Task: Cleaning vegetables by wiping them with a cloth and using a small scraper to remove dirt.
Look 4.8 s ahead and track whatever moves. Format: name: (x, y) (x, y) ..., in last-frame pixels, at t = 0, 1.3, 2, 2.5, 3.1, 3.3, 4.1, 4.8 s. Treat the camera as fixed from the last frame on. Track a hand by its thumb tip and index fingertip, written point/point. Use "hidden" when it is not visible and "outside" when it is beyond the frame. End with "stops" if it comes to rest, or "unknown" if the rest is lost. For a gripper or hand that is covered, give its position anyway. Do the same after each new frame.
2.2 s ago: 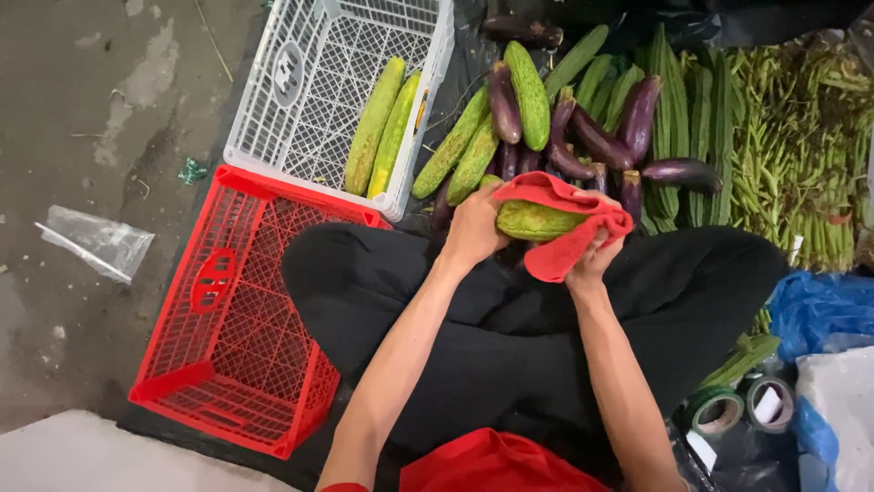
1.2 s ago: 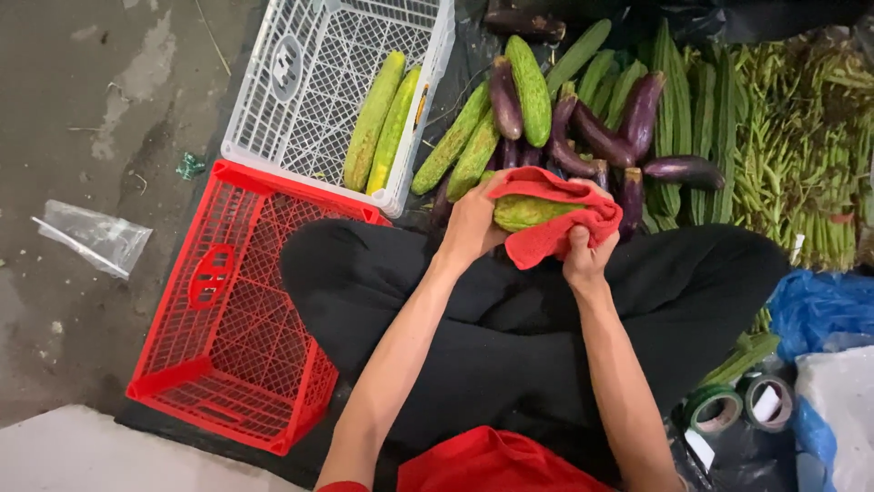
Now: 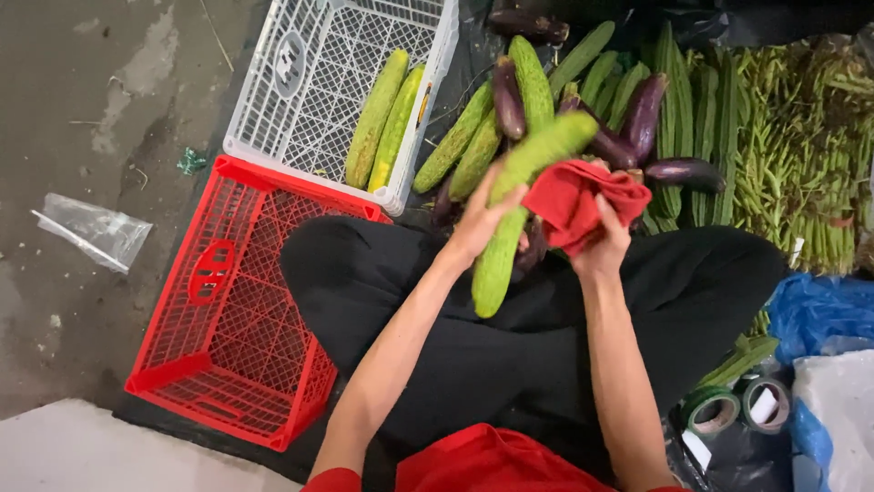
long light green cucumber: (511, 205) (505, 246) (507, 233) (491, 231) (494, 226) (496, 225) (493, 230) (489, 240)
red cloth: (580, 202) (550, 188) (562, 185) (535, 207) (544, 205) (539, 206) (532, 202) (508, 215)
left hand: (528, 185)/(505, 165) (515, 184)/(531, 227) (508, 177)/(524, 191) (510, 188)/(513, 184) (517, 184)/(503, 176) (525, 189)/(508, 182) (530, 196)/(499, 179) (488, 167)/(505, 182)
right hand: (603, 193)/(610, 167) (532, 189)/(576, 149) (601, 179)/(596, 157) (544, 209)/(558, 167) (577, 197)/(560, 191) (548, 208)/(551, 183) (493, 226)/(531, 183) (508, 213)/(501, 199)

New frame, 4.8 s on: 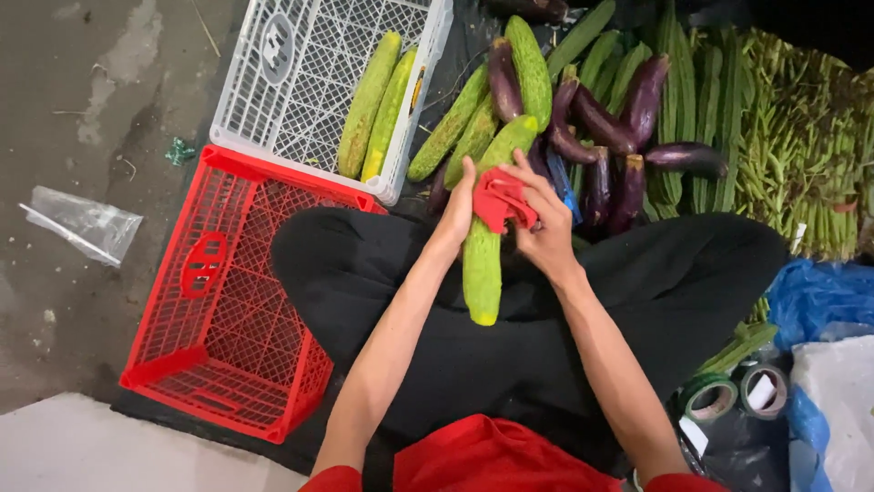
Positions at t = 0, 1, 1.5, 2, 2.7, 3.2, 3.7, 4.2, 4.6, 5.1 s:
long light green cucumber: (483, 225) (491, 235) (474, 219) (480, 221) (477, 218) (491, 224) (479, 207) (487, 223) (475, 210) (489, 220)
red cloth: (503, 200) (577, 171) (513, 201) (528, 181) (537, 185) (565, 174) (534, 184) (596, 158) (515, 200) (544, 173)
left hand: (481, 150)/(499, 165) (509, 182)/(511, 185) (480, 160)/(493, 176) (477, 150)/(500, 170) (483, 147)/(483, 158) (498, 155)/(521, 175) (473, 156)/(496, 162) (493, 166)/(516, 197) (469, 155)/(494, 166) (501, 160)/(494, 160)
right hand: (502, 198)/(495, 184) (573, 176)/(571, 160) (510, 207)/(513, 182) (519, 185)/(524, 164) (523, 206)/(528, 189) (545, 173)/(553, 163) (518, 182)/(530, 169) (575, 162)/(596, 141) (500, 207)/(508, 184) (525, 173)/(540, 156)

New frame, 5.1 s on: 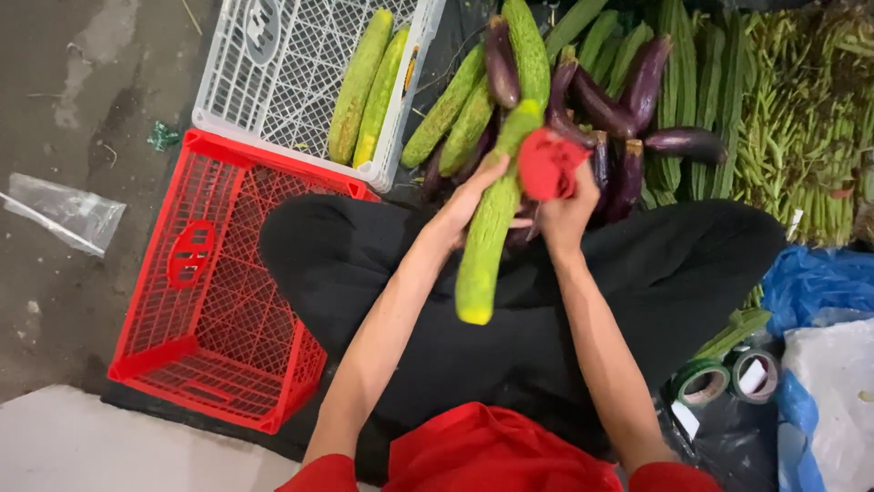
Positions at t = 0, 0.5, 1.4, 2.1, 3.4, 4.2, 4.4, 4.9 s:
long light green cucumber: (493, 212) (480, 208) (504, 240) (488, 226) (496, 235) (503, 245) (503, 247) (492, 230)
red cloth: (550, 164) (512, 182) (599, 148) (575, 157) (595, 155) (582, 165) (592, 154) (564, 162)
left hand: (506, 150)/(498, 150) (475, 143)/(467, 148) (535, 178)/(540, 182) (515, 177)/(512, 164) (525, 183)/(538, 207) (543, 237)/(529, 194) (547, 248)/(531, 192) (510, 168)/(517, 171)
right hand: (530, 164)/(547, 146) (508, 186)/(498, 167) (583, 146)/(567, 136) (559, 165)/(569, 138) (571, 154)/(584, 139) (559, 159)/(573, 146) (570, 162)/(586, 139) (543, 166)/(558, 151)

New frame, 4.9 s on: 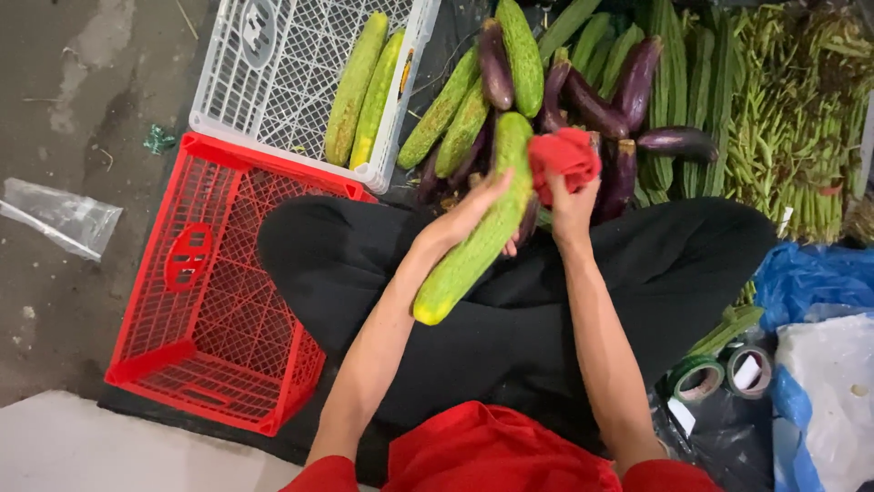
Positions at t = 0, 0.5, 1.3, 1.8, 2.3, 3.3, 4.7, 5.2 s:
long light green cucumber: (492, 228) (509, 248) (510, 250) (491, 229) (515, 263) (500, 237) (517, 263) (505, 255)
red cloth: (564, 160) (590, 157) (598, 140) (566, 152) (600, 148) (571, 156) (610, 149) (597, 142)
left hand: (510, 166)/(517, 169) (550, 207)/(528, 187) (549, 204)/(540, 192) (518, 177)/(506, 166) (559, 226)/(539, 206) (543, 189)/(519, 163) (572, 233)/(545, 204) (553, 215)/(531, 193)
right hand: (543, 164)/(557, 149) (578, 160)/(583, 154) (591, 148)/(589, 143) (549, 152)/(554, 138) (577, 147)/(586, 137) (555, 148)/(565, 134) (597, 147)/(607, 143) (581, 142)/(591, 136)

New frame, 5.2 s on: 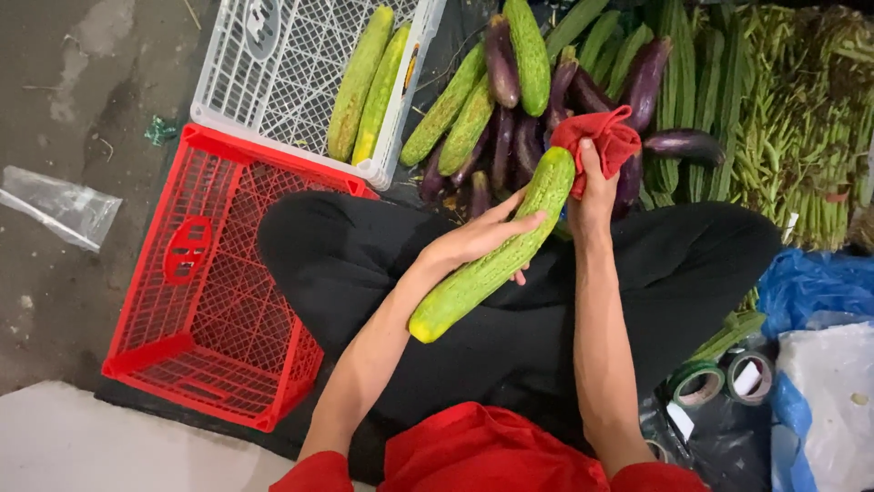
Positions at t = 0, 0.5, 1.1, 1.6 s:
long light green cucumber: (505, 254) (501, 246) (505, 259) (483, 217)
red cloth: (598, 141) (588, 145) (596, 138) (542, 168)
left hand: (554, 214)/(532, 192) (547, 206)/(524, 182) (556, 229)/(538, 199) (485, 158)/(497, 157)
right hand: (582, 140)/(592, 135) (570, 148)/(584, 139) (591, 145)/(596, 134) (522, 184)/(534, 159)

